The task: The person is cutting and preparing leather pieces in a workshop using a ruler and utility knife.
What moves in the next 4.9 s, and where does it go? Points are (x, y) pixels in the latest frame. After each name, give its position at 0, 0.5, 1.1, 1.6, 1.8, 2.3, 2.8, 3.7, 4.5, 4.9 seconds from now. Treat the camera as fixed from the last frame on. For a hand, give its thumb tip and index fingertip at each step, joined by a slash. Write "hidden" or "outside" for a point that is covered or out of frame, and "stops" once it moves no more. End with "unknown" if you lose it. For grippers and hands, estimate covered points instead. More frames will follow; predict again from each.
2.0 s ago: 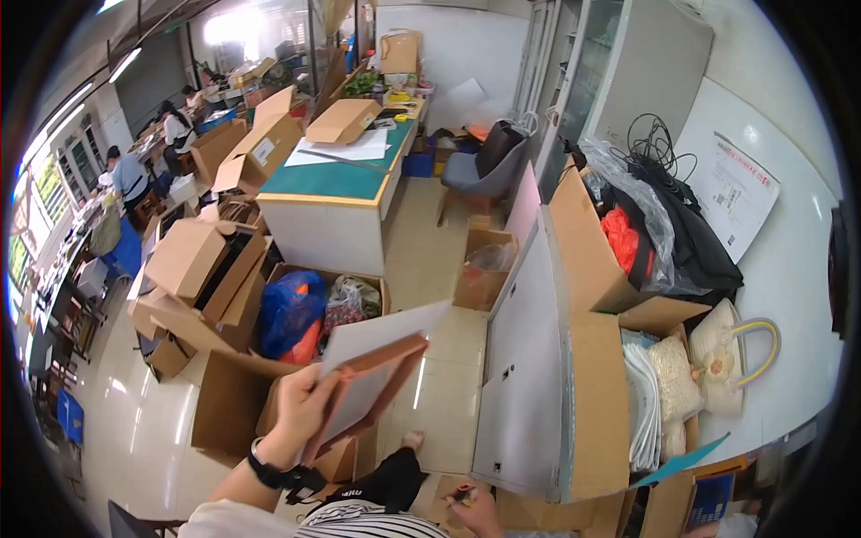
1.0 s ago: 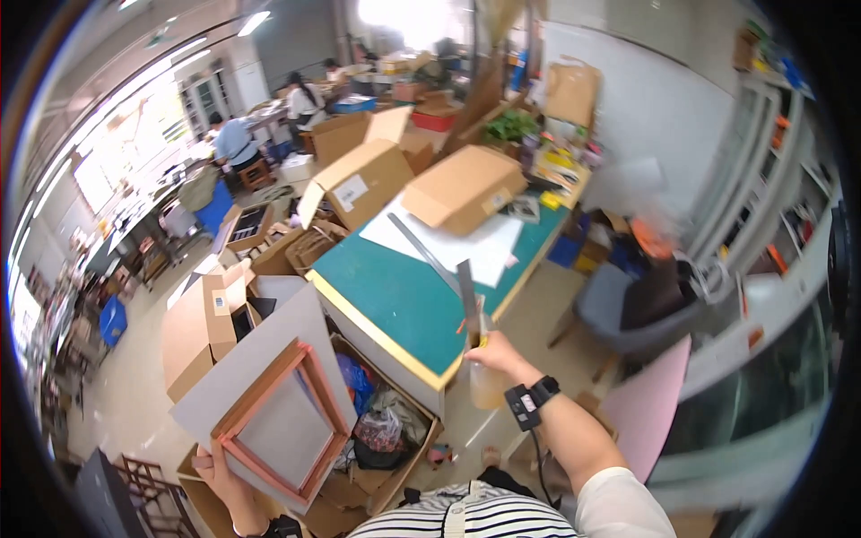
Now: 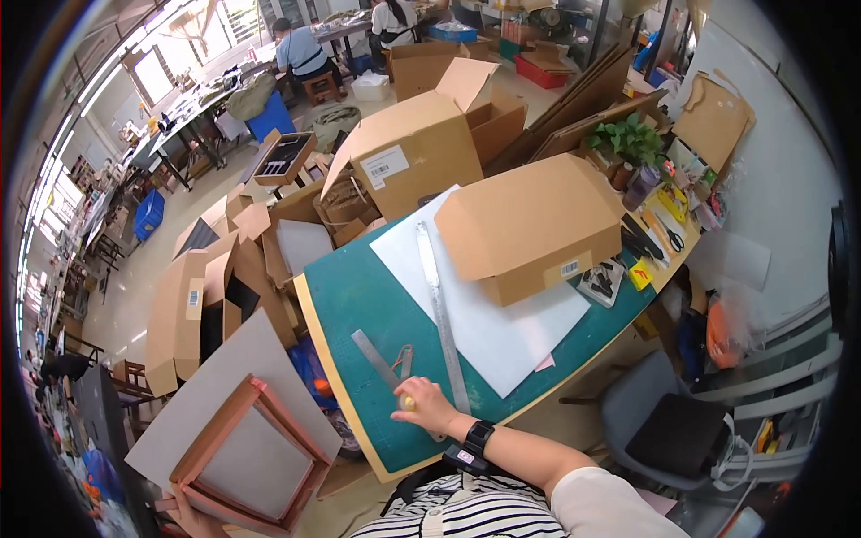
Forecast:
printed panel with pink frame on its white back: (249, 448) (294, 508) (334, 524) outside outside outside (274, 522) (300, 537) (267, 486) (271, 469)
flat cardboard box with barcode: (530, 226) (518, 231) (507, 236) (320, 216) (188, 256) (172, 312) stops
white foam sheet: (478, 303) (478, 303) (478, 303) (478, 303) (478, 303) (478, 303) (471, 291) (361, 111) (297, 195) (297, 195)
long steel ruler: (441, 316) (441, 316) (441, 316) (441, 316) (441, 316) (441, 316) (441, 316) (441, 316) (454, 323) (498, 308)
left hand: (176, 485)/(179, 479) outside outside outside outside outside outside outside outside outside
right hand: (396, 418)/(396, 392) (599, 226)/(600, 233) (590, 230)/(576, 235) (429, 181)/(410, 197) (253, 221)/(254, 231) (232, 333)/(243, 324) (527, 289)/(545, 269) (401, 104)/(402, 100) (450, 353)/(465, 336) (494, 314)/(493, 304)

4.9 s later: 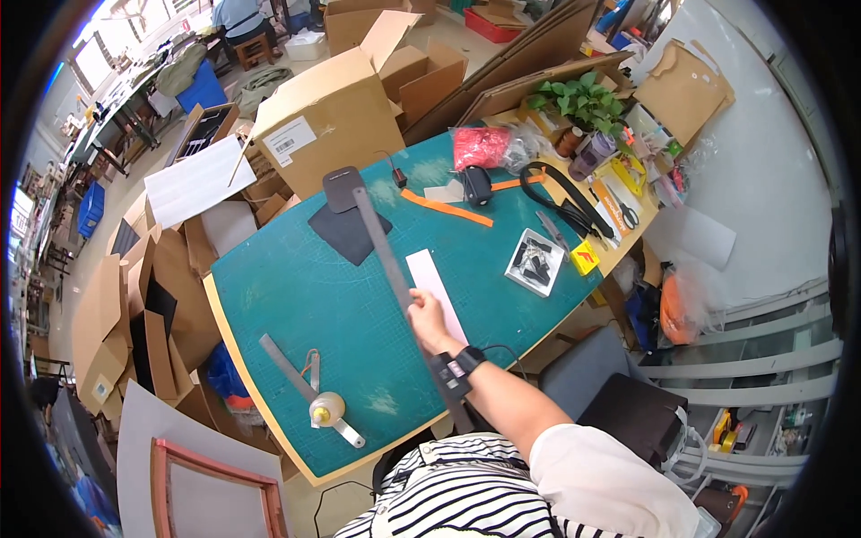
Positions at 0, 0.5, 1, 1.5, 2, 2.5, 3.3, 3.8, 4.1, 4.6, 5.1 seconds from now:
printed panel with pink frame on its white back: (204, 491) (290, 536) outside (357, 508) (423, 326) (426, 326) (420, 327) (443, 305) (446, 369) (425, 330) (427, 332)
long steel ruler: (408, 303) (473, 257) (521, 235) (510, 243) stops
wide pink leather strip: (433, 289) (433, 289) (433, 289) (446, 294) (494, 245) stops
narrow pink leather strip: hidden hidden hidden hidden (384, 398) (410, 408) (418, 410) (422, 419) (424, 424) (429, 433) (448, 435)
orange leather strip: (447, 208) (447, 208) (498, 202) stops
left hand: outside outside outside outside (358, 374)/(364, 380) (394, 386)/(396, 396) (424, 396)/(433, 402) (422, 385)/(425, 386) (388, 407)/(409, 393) (418, 411)/(421, 412) (446, 412)/(444, 412)
right hand: (408, 305)/(408, 293) (473, 272)/(470, 257) (512, 240)/(512, 224) (447, 351)/(434, 333) (528, 276)/(525, 279) (511, 315)/(511, 318) (481, 272)/(474, 268) (512, 263)/(499, 255) (575, 352)/(553, 344) (506, 376)/(495, 372) (496, 317)/(490, 311)

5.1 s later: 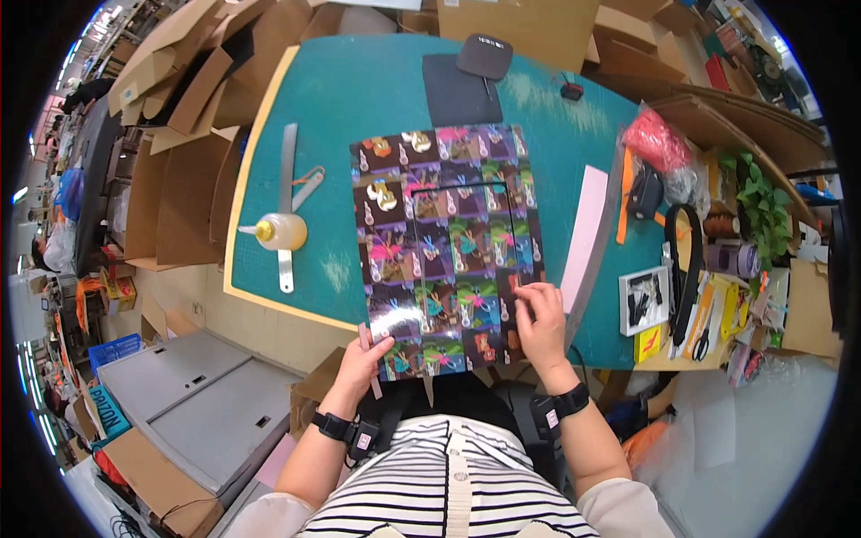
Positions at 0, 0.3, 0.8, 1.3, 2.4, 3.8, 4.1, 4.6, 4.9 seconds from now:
printed panel with pink frame on its white back: (447, 252) (448, 253) (445, 252) (446, 256) (561, 191) (459, 256) (443, 239) (436, 237) (436, 237)
narrow pink leather strip: (370, 359) (370, 360) (371, 352) (372, 352) (353, 315) (379, 355) (366, 326) (345, 329) (429, 317)
translucent plastic sheet: hidden hidden hidden hidden (458, 277) (494, 374) (583, 391) (571, 183) (571, 183)
left hand: (390, 338)/(389, 336) (391, 344)/(392, 338) (393, 336)/(391, 325) (391, 335)/(391, 322) (371, 300)/(384, 297) (361, 319)/(375, 319) (355, 290)/(359, 301) (347, 292)/(366, 309) (401, 280)/(432, 285)
right hand: (520, 303)/(521, 292) (515, 344)/(510, 330) (474, 345)/(472, 322) (474, 367)/(470, 337) (655, 327)/(652, 300) (502, 386)/(499, 374) (660, 361)/(647, 361) (570, 282)/(582, 269) (455, 349)/(450, 342)

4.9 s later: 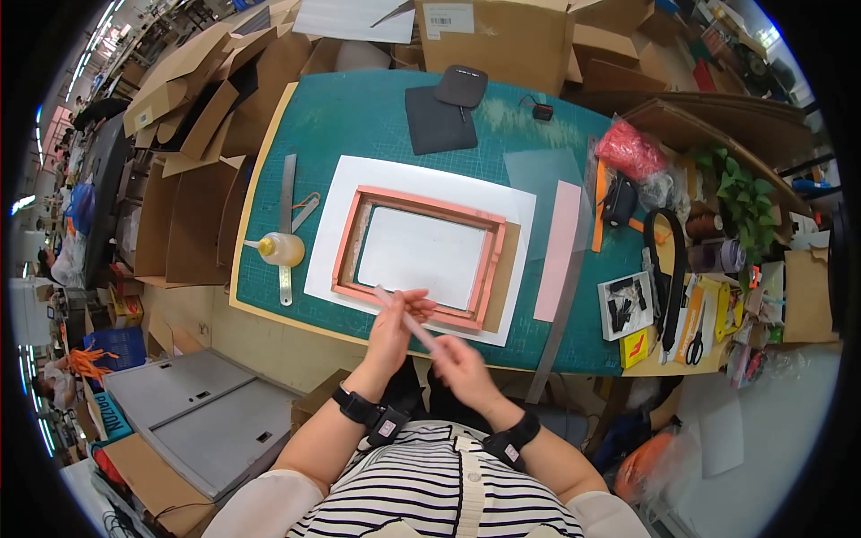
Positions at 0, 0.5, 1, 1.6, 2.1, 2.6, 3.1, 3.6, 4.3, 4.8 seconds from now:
printed panel with pink frame on its white back: (420, 253) (420, 253) (420, 253) (420, 253) (420, 253) (420, 253) (412, 291) (383, 281) (281, 180) (296, 186)
medium steel ruler: (285, 227) (285, 227) (285, 227) (285, 227) (285, 227) (286, 225) (293, 224) (289, 203) (286, 197) (493, 268)
small steel ruler with orange loop: (304, 213) (304, 213) (304, 213) (304, 213) (304, 213) (304, 213) (307, 216) (280, 211) hidden hidden
glue bottle with yellow cap: (280, 249) (280, 251) (277, 225) (482, 145) (495, 148) stops
narrow pink leather strip: (410, 323) (550, 253) (558, 256) stops
left hand: (386, 291)/(416, 296) (297, 268)/(263, 258) (287, 235)/(264, 223) (486, 165)/(479, 130) (448, 172)/(444, 133) (291, 252)/(276, 241) (297, 247)/(283, 238) (276, 238)/(272, 234) (294, 237)/(299, 231) (478, 299)/(479, 262)
right hand: (437, 354)/(434, 349) (539, 301)/(550, 287) (480, 319)/(491, 302) (473, 313)/(484, 293) (472, 310)/(492, 292) (483, 309)/(498, 292) (473, 348)/(488, 331) (438, 331)/(452, 314) (327, 233)/(343, 221) (517, 318)/(530, 317)

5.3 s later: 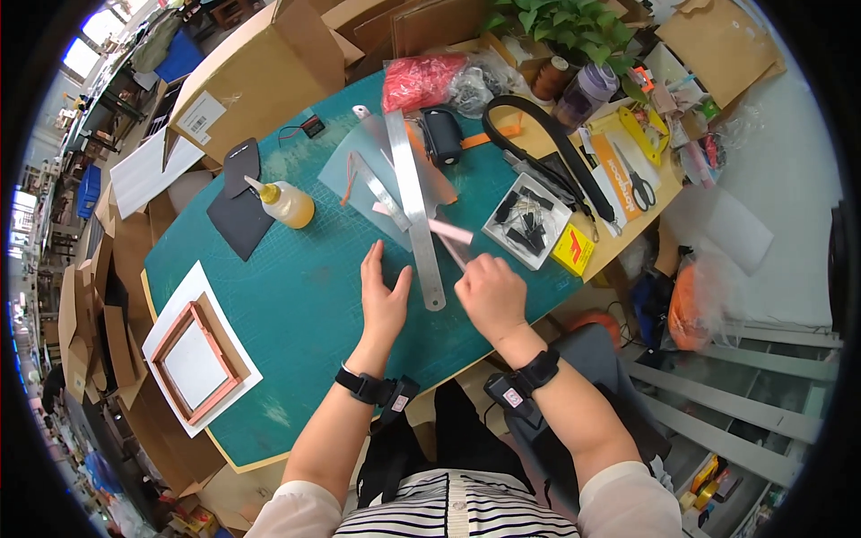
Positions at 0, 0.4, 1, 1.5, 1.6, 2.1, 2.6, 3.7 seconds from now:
wide pink leather strip: (451, 239) (530, 274) (310, 330) (325, 313) stops
left hand: (407, 272)/(377, 241) (412, 279)/(398, 266) (346, 353)/(331, 333) (370, 430)/(345, 404) (380, 442)/(356, 418) (369, 478)/(360, 464) (397, 426)/(398, 414) (575, 249)/(568, 242)
right hand: (464, 275)/(474, 280) (577, 304)/(579, 315) (457, 389)/(461, 373) (560, 208)/(563, 201) (557, 196)/(559, 188) (630, 283)/(629, 285) (680, 259)/(672, 263) (668, 293)/(667, 291)

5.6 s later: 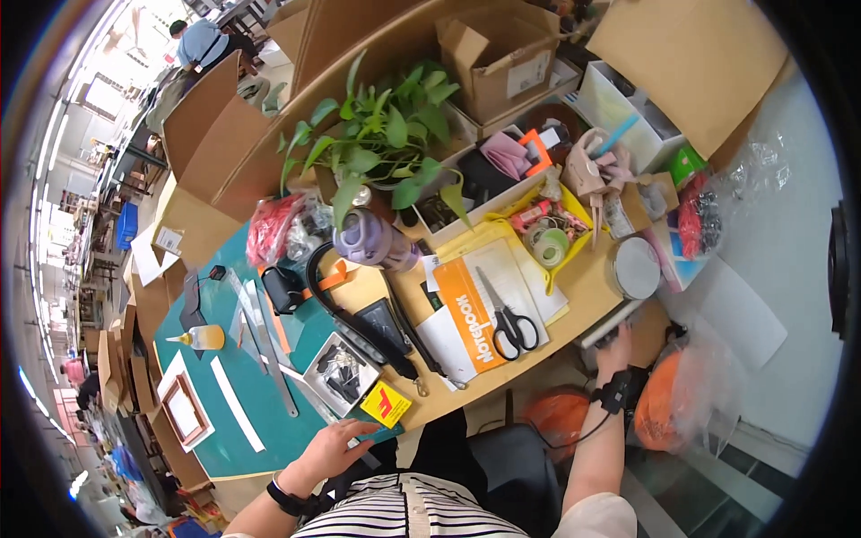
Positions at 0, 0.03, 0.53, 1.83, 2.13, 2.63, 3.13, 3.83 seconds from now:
utility knife: hidden hidden (456, 408) (294, 402) (296, 403) (287, 409) (279, 413) (289, 404)
left hand: (373, 445)/(376, 431) (373, 445)/(377, 432) (371, 432)/(383, 417) (287, 396)/(289, 393) (289, 397)/(281, 394) (288, 402)/(275, 401) (290, 414)/(270, 408) (303, 408)/(282, 402)
right hand: (625, 322)/(622, 318) (620, 315)/(617, 311) (453, 434)/(445, 396) (537, 275)/(540, 273) (628, 248)/(627, 248) (604, 168)/(605, 168) (591, 178)/(596, 181) (603, 191)/(602, 181)

